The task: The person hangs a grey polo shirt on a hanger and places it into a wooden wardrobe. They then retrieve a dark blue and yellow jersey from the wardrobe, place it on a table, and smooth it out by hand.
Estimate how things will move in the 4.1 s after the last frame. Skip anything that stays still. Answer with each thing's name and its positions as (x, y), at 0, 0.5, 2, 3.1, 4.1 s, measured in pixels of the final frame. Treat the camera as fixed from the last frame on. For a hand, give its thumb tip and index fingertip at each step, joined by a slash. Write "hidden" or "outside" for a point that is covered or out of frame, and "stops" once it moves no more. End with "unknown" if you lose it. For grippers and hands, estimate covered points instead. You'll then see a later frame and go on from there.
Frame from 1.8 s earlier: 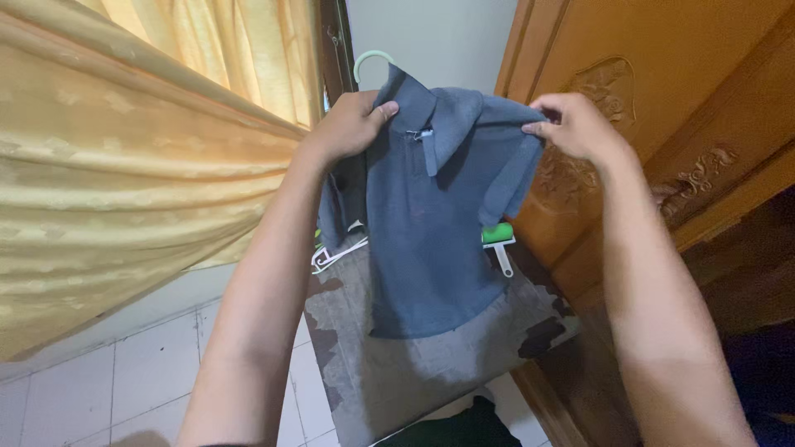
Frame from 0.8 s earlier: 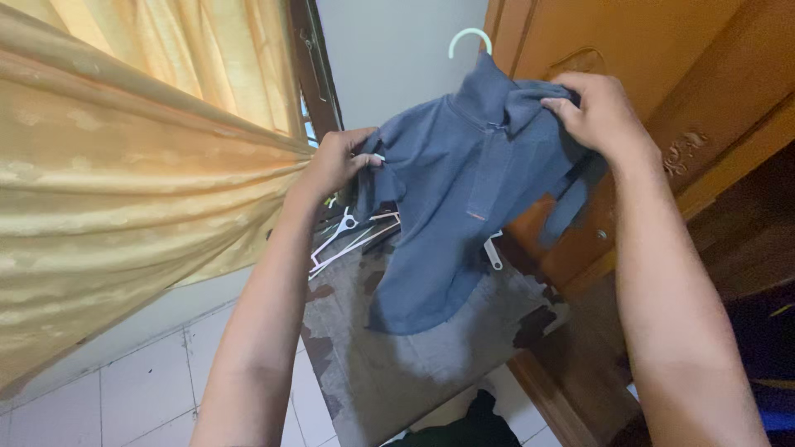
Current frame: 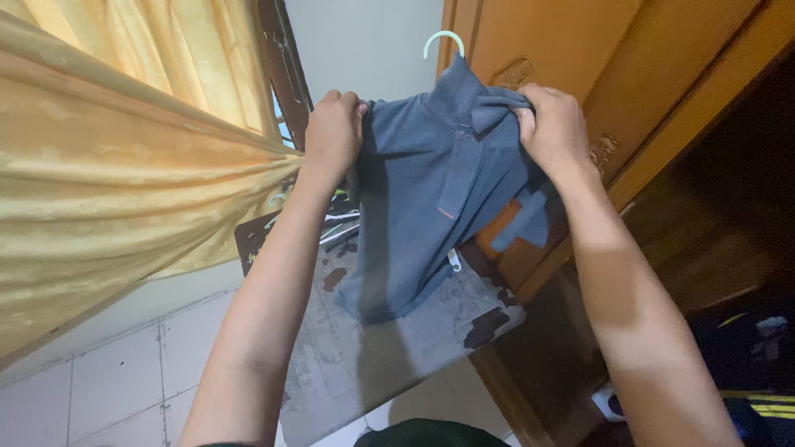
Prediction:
grey polo shirt on a hanger: (429, 186) (446, 192) (557, 225) outside outside
left hand: (362, 104)/(357, 107) (352, 135)/(347, 129) (550, 132)/(544, 102) outside outside
right hand: (522, 107)/(518, 97) (522, 119)/(522, 114) (660, 149)/(691, 126) outside outside

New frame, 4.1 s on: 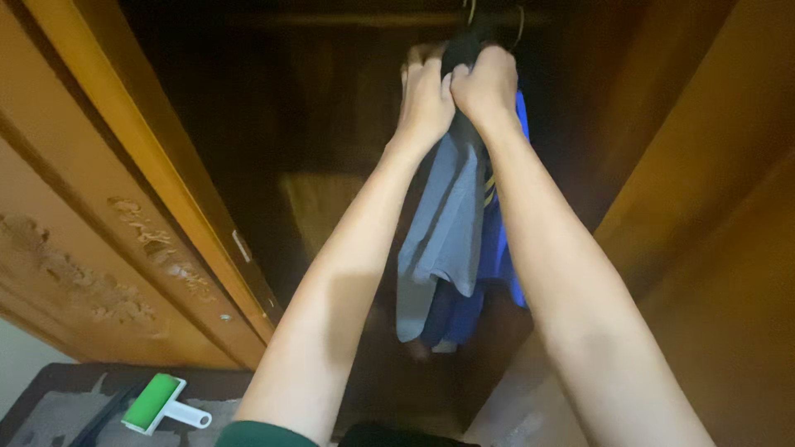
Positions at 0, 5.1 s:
grey polo shirt on a hanger: (445, 205) (399, 319)

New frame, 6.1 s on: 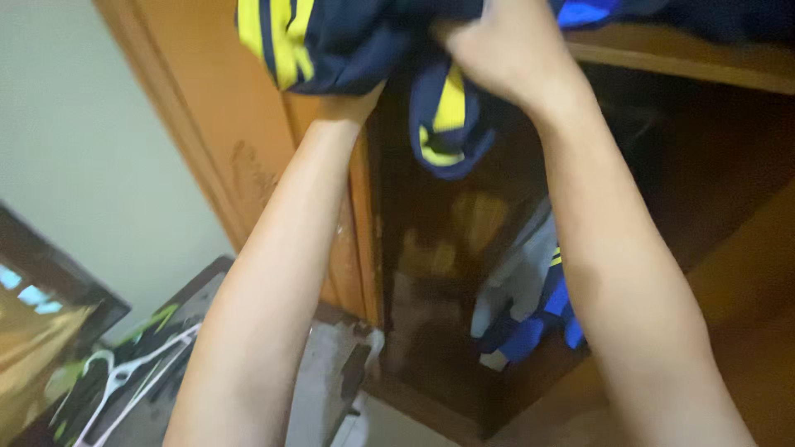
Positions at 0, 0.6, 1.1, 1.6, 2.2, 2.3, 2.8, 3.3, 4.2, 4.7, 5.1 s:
dark blue and yellow jersey: (379, 62) (316, 320) (317, 354) (295, 365) (302, 364) (299, 355) (241, 354) (261, 371) (265, 369) (262, 411) outside
left hand: (385, 29)/(373, 6) (289, 282)/(283, 267) (304, 308)/(292, 308) (272, 330)/(274, 319) (275, 363)/(266, 348) (257, 355)/(252, 348) (181, 305)/(182, 301) (225, 364)/(218, 345) (179, 379)/(169, 374) outside/(147, 441) outside

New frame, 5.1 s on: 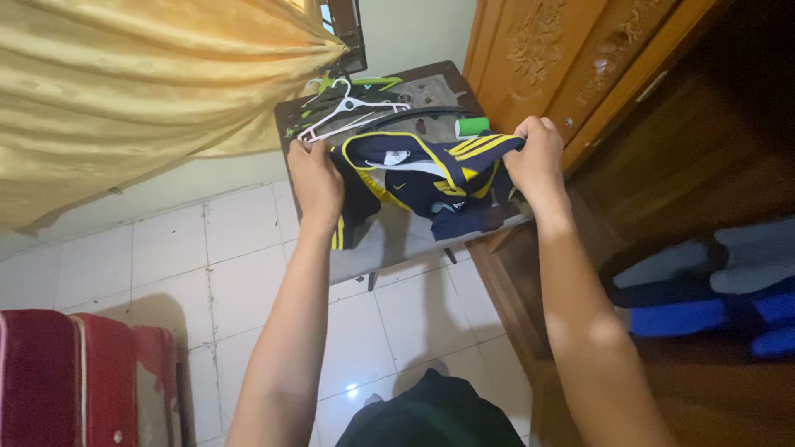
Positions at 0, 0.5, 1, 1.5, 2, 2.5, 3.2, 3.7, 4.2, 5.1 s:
dark blue and yellow jersey: (425, 183) (391, 212) (391, 208) (399, 190) (392, 207) (393, 205) (389, 201) (389, 207) (388, 206) (398, 245)
left hand: (325, 155)/(328, 148) (292, 184)/(293, 181) (296, 160)/(294, 157) (343, 122)/(325, 99) (369, 247)/(348, 245) (348, 231)/(347, 240) (367, 244)/(343, 239) (383, 238)/(369, 223) (361, 166)/(349, 151) (396, 198)/(388, 203)
right hand: (509, 144)/(519, 139) (474, 179)/(482, 181) (474, 140)/(485, 136) (429, 130)/(436, 108) (420, 251)/(438, 236) (440, 222)/(445, 226) (419, 248)/(432, 231) (394, 235)/(399, 209) (388, 167)/(382, 149) (407, 201)/(408, 202)

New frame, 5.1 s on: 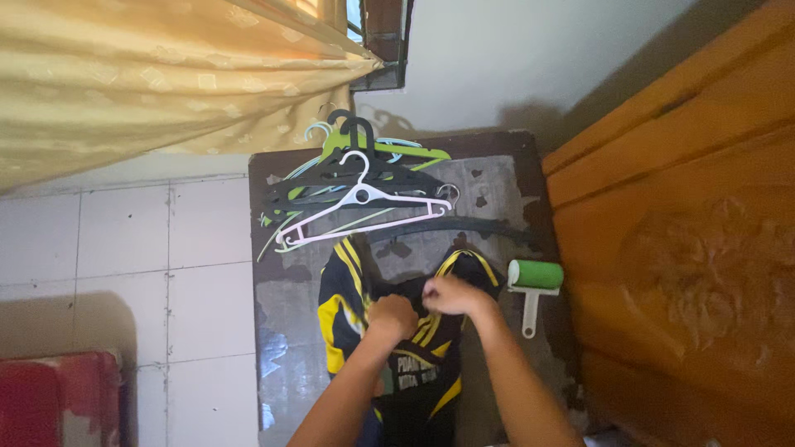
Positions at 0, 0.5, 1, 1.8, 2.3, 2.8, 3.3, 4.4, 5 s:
pile of plastic hangers: (358, 190) (358, 190) (357, 199) (354, 200) (359, 179) (357, 181) (344, 166) (343, 171) (344, 177)
black curved hanger: (450, 223) (450, 236) (401, 219) (346, 220) (351, 188) (353, 192) (334, 169) (338, 175) (335, 183)
pale green thin hanger: (342, 227) (342, 227) (335, 222) (325, 215) (345, 219) (350, 213) (332, 216) (332, 216) (337, 230)
left hand: (414, 309)/(402, 305) (406, 245)/(400, 230) (371, 222)/(353, 206) (346, 236)/(344, 218) (351, 209)/(345, 191) (340, 209)/(341, 189) (337, 199)/(315, 163) (354, 232)/(331, 182) (360, 246)/(359, 239)
right hand: (428, 301)/(428, 298) (470, 238)/(466, 230) (429, 226)/(426, 209) (390, 234)/(383, 207) (394, 203)/(389, 179) (393, 212)/(386, 178) (368, 189)/(365, 153) (371, 200)/(368, 145) (362, 210)/(344, 169)

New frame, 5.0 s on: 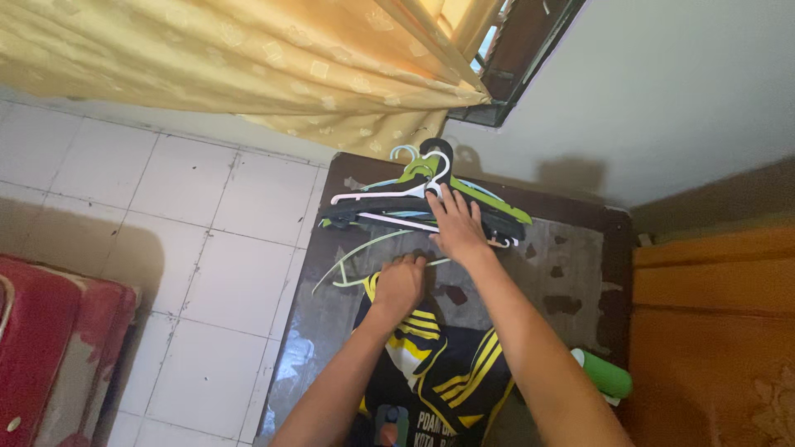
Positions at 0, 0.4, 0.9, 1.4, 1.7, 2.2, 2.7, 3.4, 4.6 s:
pile of plastic hangers: (429, 201) (434, 207) (433, 211) (440, 211) (441, 212) (443, 210) (449, 213) (445, 214) (443, 217)
black curved hanger: (422, 207) (428, 215) (430, 225) (440, 225) stops
pale green thin hanger: (400, 248) (394, 253) (400, 254) (410, 272) (422, 272) (419, 283) (420, 295) stops
left hand: (418, 274)/(419, 266) (424, 278)/(417, 274) (424, 267)/(417, 264) (433, 287)/(431, 284) (415, 266)/(417, 262) (391, 254)/(389, 242) (414, 272)/(404, 249) (406, 260)/(402, 248) (403, 253)/(399, 249)
right hand: (432, 238)/(429, 192) (444, 243)/(436, 198) (449, 250)/(433, 206) (433, 266)/(434, 239) (456, 287)/(446, 278) (458, 303)/(427, 284) (446, 331)/(418, 307) (448, 333)/(419, 305) (424, 301)/(435, 290)

